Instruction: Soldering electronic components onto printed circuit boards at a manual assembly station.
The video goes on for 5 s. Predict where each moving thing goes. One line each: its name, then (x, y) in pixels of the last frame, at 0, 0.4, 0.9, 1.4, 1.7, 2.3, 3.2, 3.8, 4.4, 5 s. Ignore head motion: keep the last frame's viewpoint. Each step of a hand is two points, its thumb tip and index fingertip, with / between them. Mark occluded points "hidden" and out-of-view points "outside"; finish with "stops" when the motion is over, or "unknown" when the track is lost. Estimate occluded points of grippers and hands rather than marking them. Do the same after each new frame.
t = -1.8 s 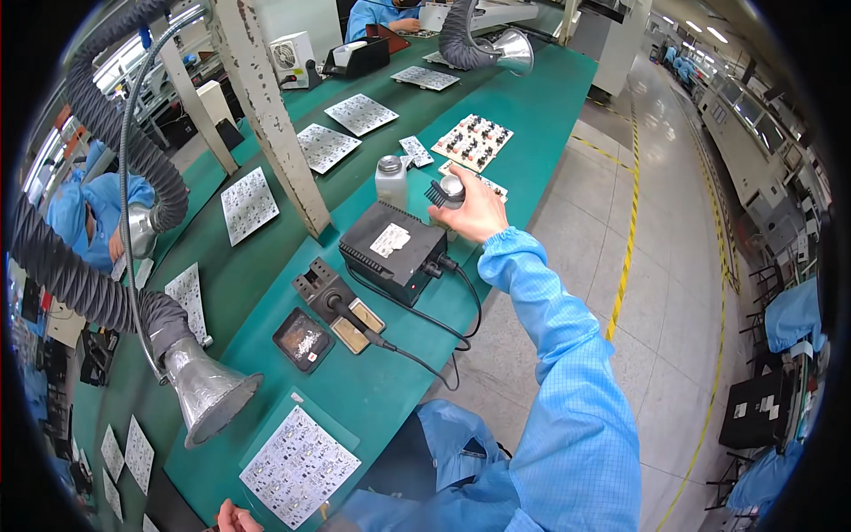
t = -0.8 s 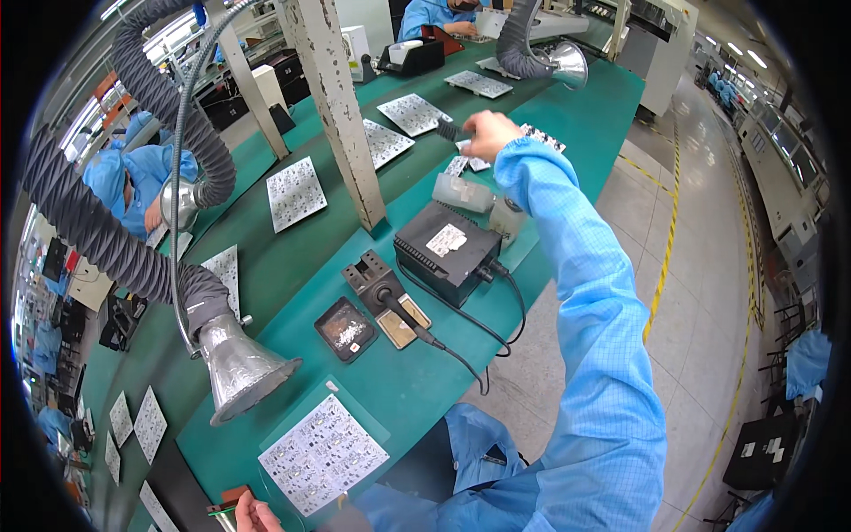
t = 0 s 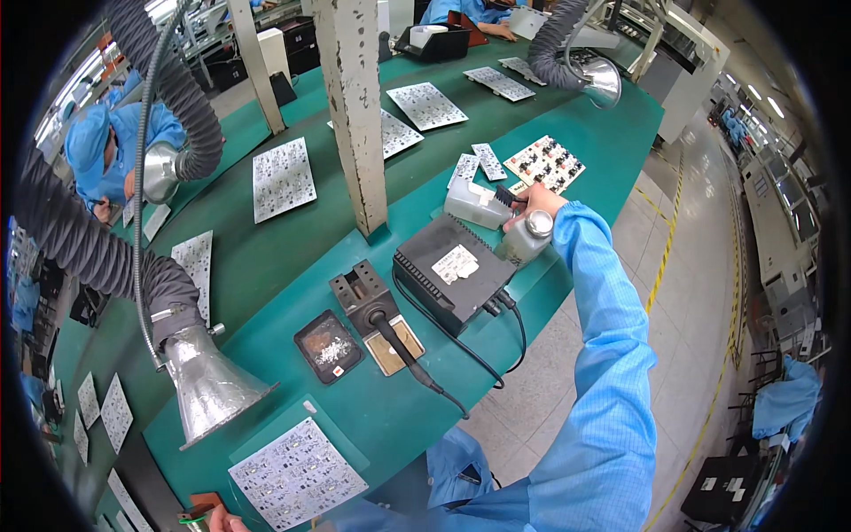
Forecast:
black cleaning brush: (509, 198) (506, 177) (519, 142) (581, 208) (567, 227) (588, 188) (567, 225) (617, 255) (564, 465) (584, 478)
white solvent bottle with metal cap: (476, 203) (472, 189) (498, 174) (567, 236) (555, 248) (553, 241) (552, 245) (587, 256) (535, 397) (551, 409)
left hand: (234, 518)/(222, 505) (234, 509)/(221, 497) (236, 511)/(224, 500) (240, 511)/(228, 500) (239, 515)/(227, 503) (238, 513)/(229, 503) (235, 517)/(224, 505) (244, 522)/(230, 509) (532, 446)/(520, 388) (555, 438)/(567, 391)
right hand: (505, 227)/(515, 214) (508, 202)/(527, 196) (520, 161)/(537, 158) (584, 227)/(599, 221) (574, 242)/(591, 230) (594, 204)/(596, 190) (566, 238)/(570, 221) (603, 257)/(617, 239) (536, 446)/(556, 410) (571, 451)/(589, 419)

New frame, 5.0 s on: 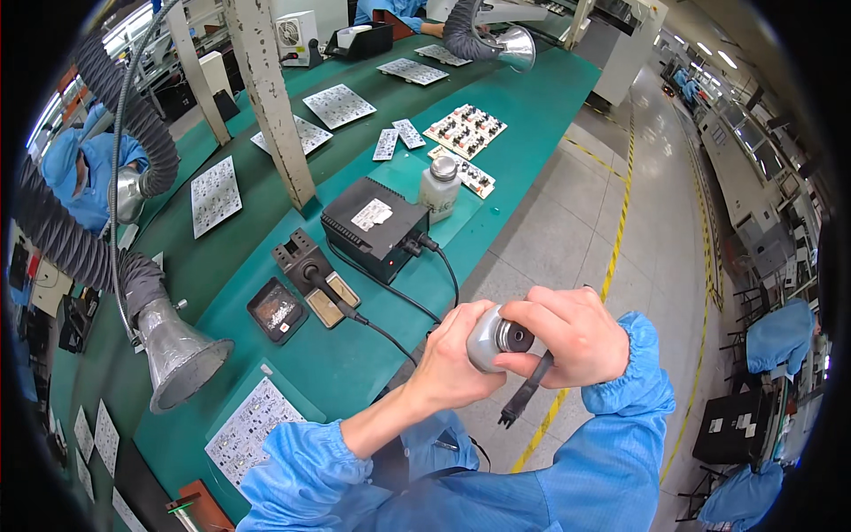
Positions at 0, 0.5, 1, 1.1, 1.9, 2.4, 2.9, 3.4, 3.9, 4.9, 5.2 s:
black cleaning brush: (528, 387) (531, 360) (528, 345) (532, 345) (545, 349) (529, 337) (510, 334) (494, 344) (525, 194) (424, 132) (455, 171)
white solvent bottle with metal cap: (496, 339) (498, 339) (498, 335) (503, 333) (514, 330) (501, 324) (493, 312) (485, 317) (474, 207) (416, 162) (415, 157)
left hand: (500, 361)/(495, 306) (491, 366)/(490, 310) (500, 360)/(483, 307) (506, 361)/(488, 308) (497, 367)/(487, 312) (486, 362)/(474, 308) (477, 348)/(458, 291) (479, 345)/(459, 293) (452, 368)/(401, 279) (282, 466)/(252, 416) (280, 476)/(248, 432)
right hand: (506, 361)/(511, 317) (531, 343)/(501, 316) (511, 344)/(497, 306) (508, 358)/(490, 313) (508, 368)/(497, 314) (499, 353)/(495, 300) (475, 334)/(486, 293) (461, 335)/(471, 292) (495, 182)/(506, 163) (420, 141)/(430, 125) (444, 184)/(463, 151)

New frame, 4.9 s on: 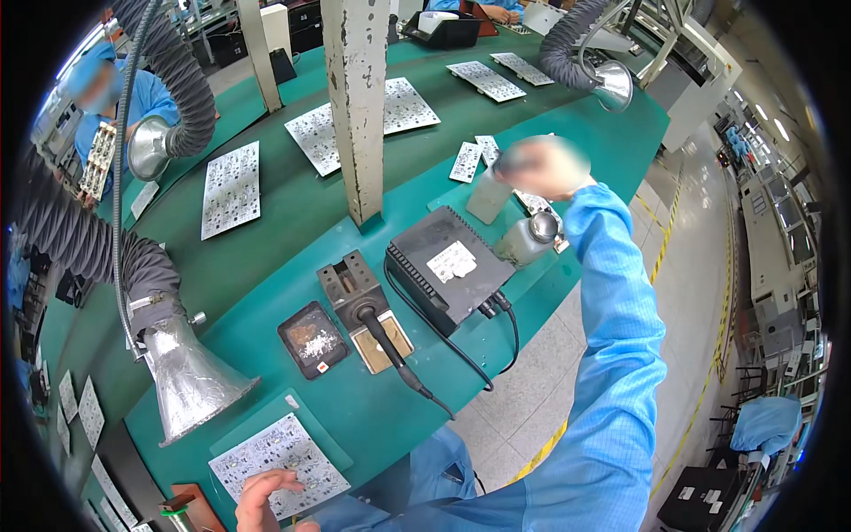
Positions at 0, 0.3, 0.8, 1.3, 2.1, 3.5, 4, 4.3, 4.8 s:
black cleaning brush: (513, 165) (541, 224) (548, 201) (570, 185) (515, 165) stops
yellowish marked solvent bottle with metal cap: (527, 238) (521, 240) (531, 219) stops
left hand: (308, 522)/(279, 475) (303, 529)/(274, 490) outside/(270, 506) outside/(272, 494) (495, 205)/(456, 163) (492, 206)/(474, 185) (500, 209)/(482, 185) stops
right hand: (508, 175)/(519, 157) (529, 238)/(552, 201) (540, 222)/(552, 179) (576, 200)/(589, 175) (537, 170)/(535, 171) stops

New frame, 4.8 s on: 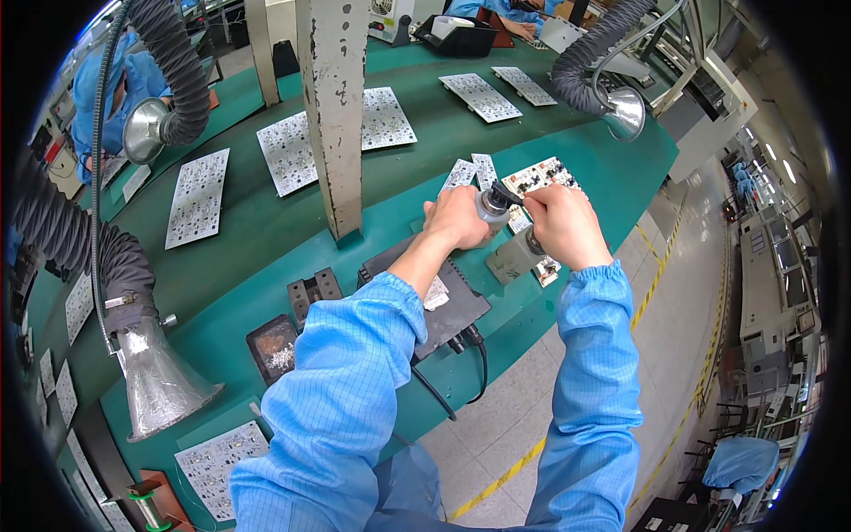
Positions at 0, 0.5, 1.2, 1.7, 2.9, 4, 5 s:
black cleaning brush: (509, 196) (510, 197) (504, 215) (253, 441) (195, 475) (196, 475) (205, 467)
white solvent bottle with metal cap: (491, 210) (491, 212) (471, 228) stops
left hand: (485, 237)/(475, 208) (487, 238)/(475, 208) outside/(323, 512) (202, 491)/(184, 475) (205, 489)/(201, 481) (189, 485)/(192, 486) (190, 481)/(191, 479)
right hand: (530, 203)/(530, 207) (531, 206)/(530, 208) (540, 233)/(531, 217) (286, 445)/(260, 438) (228, 489)/(210, 472) (220, 477)/(218, 472) (233, 472)/(232, 465)

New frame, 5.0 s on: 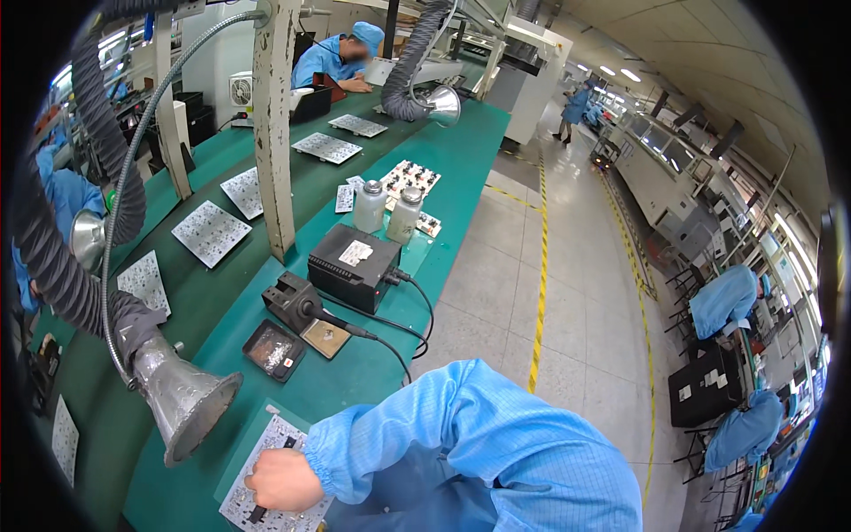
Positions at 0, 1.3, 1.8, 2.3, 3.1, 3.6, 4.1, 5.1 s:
black cleaning brush: (258, 512) (250, 522) (255, 530) (264, 525) (249, 480) (239, 483) (232, 497) (289, 523)
right hand: (286, 500)/(281, 494) (278, 512)/(268, 506) (277, 519)/(272, 513) (290, 514)/(283, 508) (261, 461)/(246, 468) (248, 463)/(238, 469) (243, 477)/(232, 483) (311, 501)/(284, 514)

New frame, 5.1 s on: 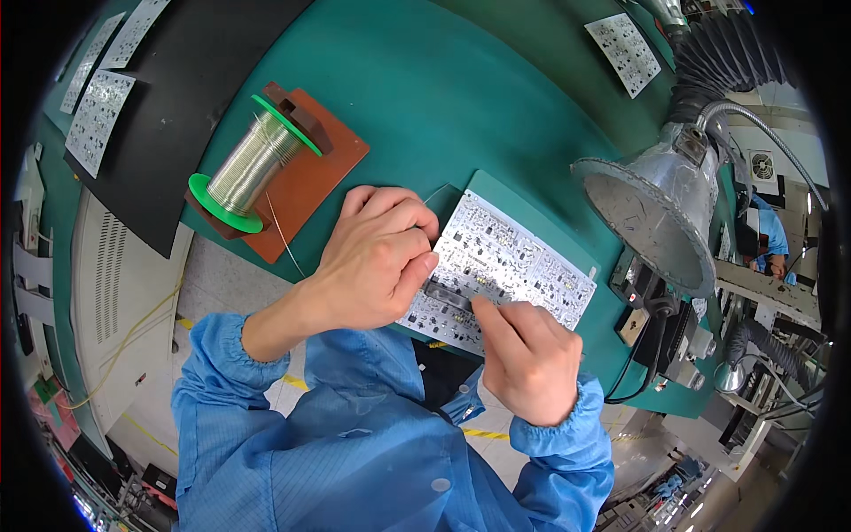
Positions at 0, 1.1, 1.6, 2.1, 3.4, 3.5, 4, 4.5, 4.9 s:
black cleaning brush: (452, 298) (605, 342) (662, 416) (647, 365) hidden hidden hidden hidden hidden
white circuit board panel: (493, 279) (493, 279) (493, 279) (493, 279) (312, 129) outside outside stops
white circuit board panel: (622, 53) (622, 53) (622, 53) (622, 53) (622, 53) (622, 53) (622, 53) (607, 16) hidden
right hand: (500, 339)/(483, 304) (603, 365)/(612, 351) (659, 413)/(666, 407) (642, 374)/(647, 366) (531, 368)/(574, 331) (531, 363)/(561, 335) (540, 358)/(570, 342) (540, 357)/(570, 341) (541, 363)/(580, 350)

